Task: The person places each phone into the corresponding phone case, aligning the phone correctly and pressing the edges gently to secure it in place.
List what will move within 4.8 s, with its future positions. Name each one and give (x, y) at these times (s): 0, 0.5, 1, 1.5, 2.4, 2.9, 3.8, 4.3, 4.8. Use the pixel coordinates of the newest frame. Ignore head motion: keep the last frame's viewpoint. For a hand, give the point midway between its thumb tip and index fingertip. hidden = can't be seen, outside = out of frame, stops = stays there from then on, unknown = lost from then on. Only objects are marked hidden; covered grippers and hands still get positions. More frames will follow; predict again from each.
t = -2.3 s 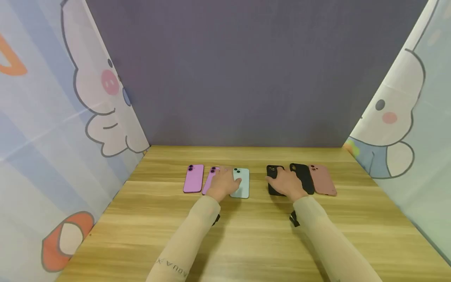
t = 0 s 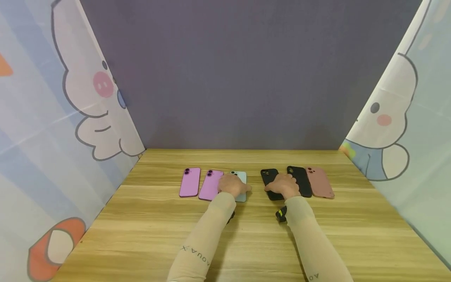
light blue phone: (238, 186) (239, 185) (240, 185) (239, 186) (239, 182) (237, 179) (238, 177) (239, 176) (240, 172)
black phone case: (272, 184) (271, 184) (271, 184) (270, 184) (270, 183) (265, 180) (260, 174) (256, 173) (253, 169)
left hand: (241, 189) (240, 190) (237, 189) (233, 186) (231, 180) (231, 177) (230, 176) (232, 175) (235, 172)
right hand: (273, 187) (273, 187) (272, 188) (271, 188) (268, 188) (263, 186) (260, 178) (255, 179) (251, 175)

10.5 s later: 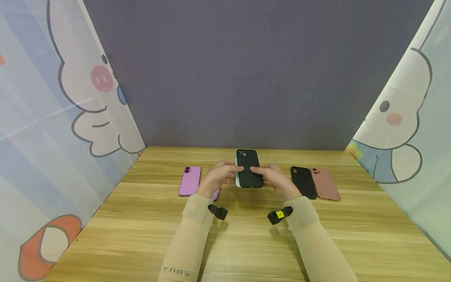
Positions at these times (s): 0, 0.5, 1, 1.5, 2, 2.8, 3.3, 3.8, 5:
light blue phone: (246, 168) (246, 168) (246, 168) (246, 168) hidden hidden hidden hidden (239, 162)
black phone case: (249, 168) (249, 168) (248, 168) (247, 168) (246, 167) (242, 162) (243, 161) (245, 161) (239, 161)
left hand: (241, 169) (242, 170) (242, 170) (242, 170) (239, 167) (235, 162) (237, 163) (238, 160) (228, 154)

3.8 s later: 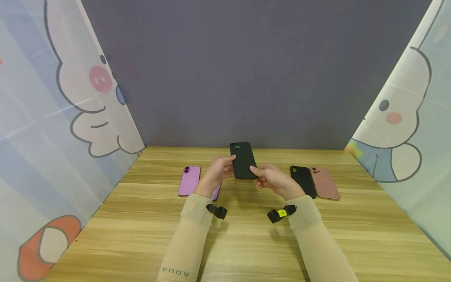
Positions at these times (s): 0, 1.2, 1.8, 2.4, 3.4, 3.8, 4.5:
left hand: (237, 159) (227, 153) (226, 151) (222, 150) (225, 154) stops
right hand: (251, 175) (252, 169) (252, 167) (254, 168) (258, 162) stops

